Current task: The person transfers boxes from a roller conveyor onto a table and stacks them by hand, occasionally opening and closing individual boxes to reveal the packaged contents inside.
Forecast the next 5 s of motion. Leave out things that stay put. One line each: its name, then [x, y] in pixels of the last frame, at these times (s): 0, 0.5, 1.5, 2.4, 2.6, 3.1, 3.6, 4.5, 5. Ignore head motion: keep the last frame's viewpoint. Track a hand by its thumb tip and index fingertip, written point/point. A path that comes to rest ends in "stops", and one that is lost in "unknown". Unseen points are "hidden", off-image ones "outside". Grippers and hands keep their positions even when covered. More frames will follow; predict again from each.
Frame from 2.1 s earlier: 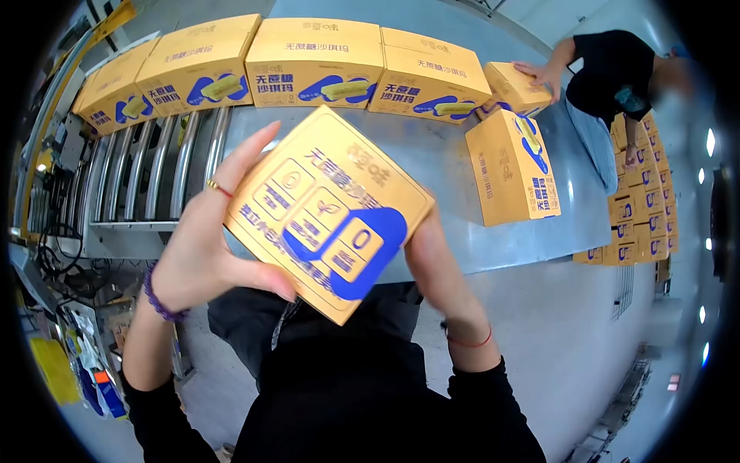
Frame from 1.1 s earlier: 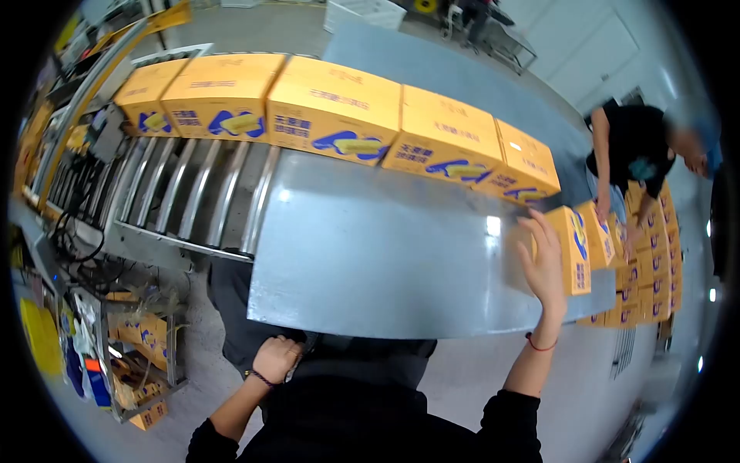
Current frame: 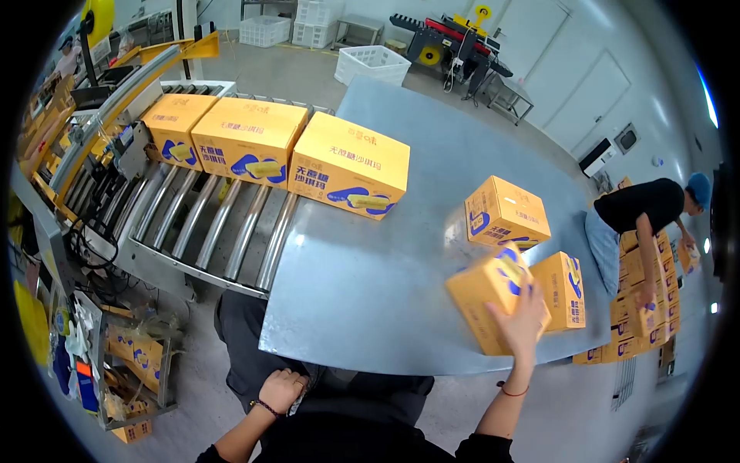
yellow snack carton: [497, 301] [573, 314] stops
yellow snack carton: [350, 166] [350, 166] [479, 308] [552, 325] stops
yellow snack carton: [249, 141] [249, 141] [249, 141] [346, 188] [349, 234] [486, 301] [537, 313] [547, 312] [547, 312]
yellow snack carton: [179, 127] [179, 127] [179, 127] [179, 127] [179, 127] [179, 127] [179, 127] [357, 246] [437, 318]
right hand: [490, 309]/[527, 277] [510, 233]/[522, 219] [477, 305]/[507, 265] [354, 159]/[371, 135] [360, 226]/[377, 184] [480, 300]/[511, 266] [521, 268]/[536, 252] [335, 275]/[355, 223] [430, 316]/[469, 277]

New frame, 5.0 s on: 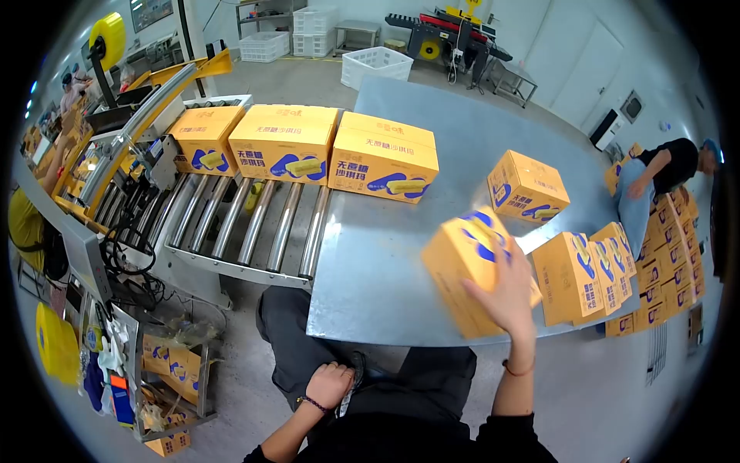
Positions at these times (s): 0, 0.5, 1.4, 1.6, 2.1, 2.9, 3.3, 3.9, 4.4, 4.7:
yellow snack carton: [476, 272] [569, 273] [605, 261] [605, 261] [605, 261] [605, 261] [605, 261] hidden hidden hidden
yellow snack carton: [384, 156] [384, 156] [422, 212] [474, 220] [571, 266] [577, 267] stops
yellow snack carton: [287, 144] [287, 144] [287, 144] [287, 144] [287, 144] [387, 206] [485, 242] [613, 277] stops
yellow snack carton: [208, 139] [208, 139] [208, 139] [208, 139] [208, 139] [208, 139] [208, 139] [208, 139] [340, 180] [367, 234]
right hand: [467, 281]/[499, 240] [557, 274]/[580, 253] [395, 241]/[411, 190] [444, 255]/[469, 207] [560, 269]/[582, 253] [377, 227]/[376, 173] [480, 246]/[500, 202] [538, 202]/[545, 188] [402, 156]/[418, 135] [434, 255]/[443, 198]

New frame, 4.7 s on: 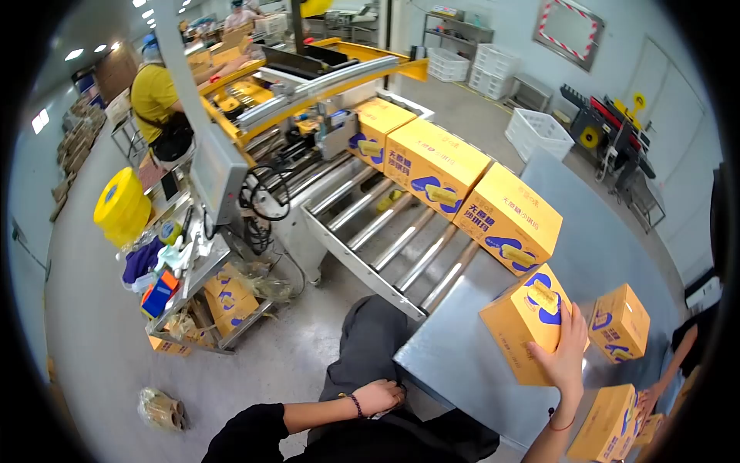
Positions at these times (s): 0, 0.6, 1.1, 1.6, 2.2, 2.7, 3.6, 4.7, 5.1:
yellow snack carton: [532, 324] [609, 421] [628, 408] stops
yellow snack carton: [509, 218] [509, 218] [534, 243] [508, 293] [600, 405] [623, 408] stops
yellow snack carton: [437, 166] [437, 166] [437, 166] [437, 166] [437, 166] [437, 166] [530, 247] [571, 378] [459, 363]
left hand: [396, 404]/[398, 400] [396, 399]/[397, 397] [395, 398]/[394, 397] [393, 399]/[394, 397] [394, 399]/[395, 398] [395, 399]/[394, 398] [401, 400]/[401, 397] [562, 364]/[572, 320] [471, 425]/[477, 394]
right hand: [534, 349]/[568, 307] [613, 419]/[629, 419] [547, 225]/[560, 216] [508, 338]/[537, 277] [599, 411]/[624, 408] [581, 267]/[591, 252] [540, 258]/[569, 233] [607, 388]/[600, 380] [519, 424]/[516, 420]

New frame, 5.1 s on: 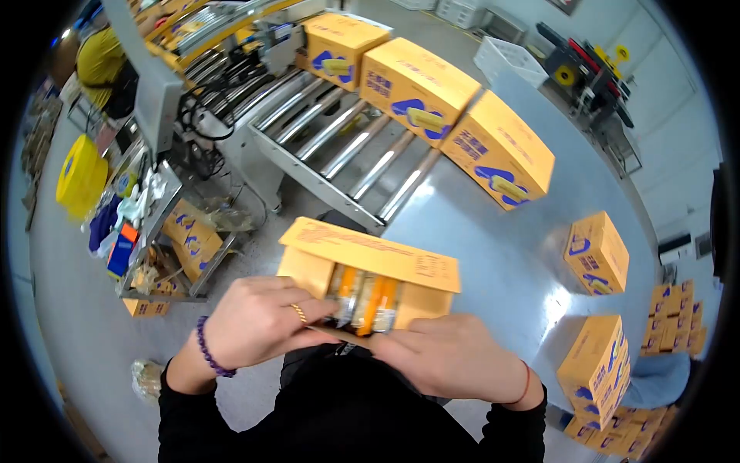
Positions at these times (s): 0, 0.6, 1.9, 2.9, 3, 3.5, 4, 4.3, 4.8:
yellow snack carton: [597, 253] [597, 253] [597, 253] [589, 271] [592, 276] [586, 343] [568, 379] [584, 383] [611, 384]
yellow snack carton: [368, 284] [238, 317] hidden hidden hidden hidden hidden hidden hidden
yellow snack carton: [499, 150] [499, 150] [507, 278] [597, 388] stops
yellow snack carton: [416, 89] [416, 89] [416, 89] [416, 89] [416, 89] [416, 89] [416, 89] [416, 89] [582, 269]
left hand: [329, 349]/[332, 313] [209, 320]/[203, 318] [307, 316]/[313, 314] [325, 321]/[328, 319] [325, 321]/[327, 319] [332, 327]/[335, 323] [333, 329]/[337, 325] [324, 325]/[327, 322] [323, 320]/[326, 318]
right hand: [394, 361]/[385, 355] [358, 237]/[339, 230] [485, 298]/[526, 237] [594, 267]/[607, 263] [588, 277]/[605, 273] [564, 310]/[593, 293] [543, 366]/[580, 367] [584, 350]/[603, 354] [574, 233]/[581, 236]

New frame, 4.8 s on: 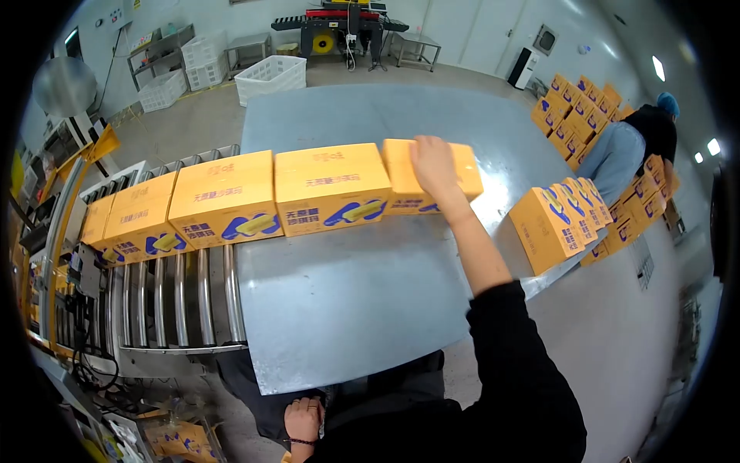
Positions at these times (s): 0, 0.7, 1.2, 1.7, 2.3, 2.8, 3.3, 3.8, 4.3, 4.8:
yellow snack carton: [430, 176] [522, 237] [536, 247] stops
yellow snack carton: [332, 188] [332, 188] [388, 193] [448, 238] [574, 214] stops
yellow snack carton: [225, 199] [225, 199] [225, 199] [225, 199] [225, 199] [355, 237] [438, 256] [538, 223] [580, 197] [580, 197]
yellow snack carton: [145, 218] [145, 218] [145, 218] [145, 218] [145, 218] [145, 218] [145, 218] [145, 218] [413, 182] [519, 219]
left hand: [318, 404]/[317, 401] [317, 404]/[316, 400] [318, 404]/[316, 401] [321, 406]/[318, 401] [320, 405]/[316, 401] [320, 405]/[316, 401] [317, 404]/[316, 401] [341, 381]/[352, 371] [404, 174]/[385, 154] [486, 246]/[495, 221]
right hand: [410, 152]/[418, 147] [491, 208]/[510, 195] [385, 177]/[399, 159] [436, 244]/[466, 206] [410, 160]/[416, 140] [391, 233]/[399, 205] [413, 293]/[442, 231] [542, 236]/[555, 221] [413, 387]/[426, 354] [407, 386]/[423, 352]

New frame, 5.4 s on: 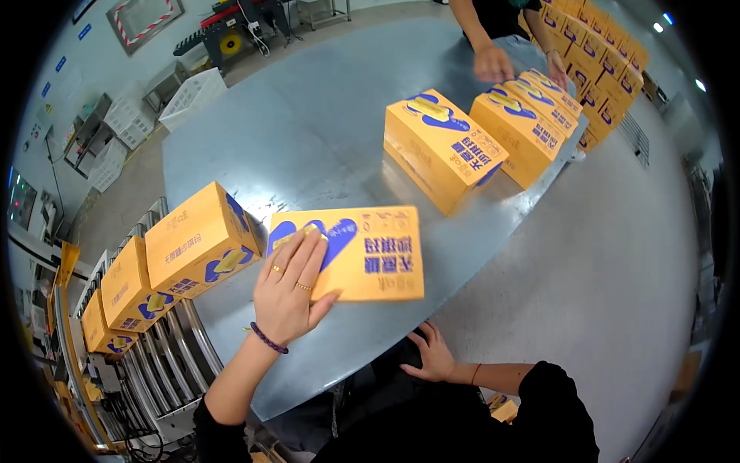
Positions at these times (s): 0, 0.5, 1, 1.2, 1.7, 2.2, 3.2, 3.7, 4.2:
yellow snack carton: [345, 255] [400, 174] [400, 174] [400, 174] [400, 174] hidden hidden hidden hidden
yellow snack carton: [202, 241] [202, 241] [248, 309] [330, 243] [433, 116] stops
yellow snack carton: [133, 286] [133, 286] [133, 286] [133, 286] [133, 286] [229, 317] [410, 191] stops
yellow snack carton: [102, 326] [102, 326] [102, 326] [102, 326] [102, 326] [102, 326] [146, 272] [163, 357] [332, 240]
left hand: [335, 284]/[322, 241] [218, 168]/[204, 161] [260, 332]/[231, 281] [328, 263]/[328, 213] [225, 174]/[212, 167] [256, 328]/[218, 274] [140, 212]/[131, 215] [247, 343]/[204, 299] [417, 242]/[410, 192]

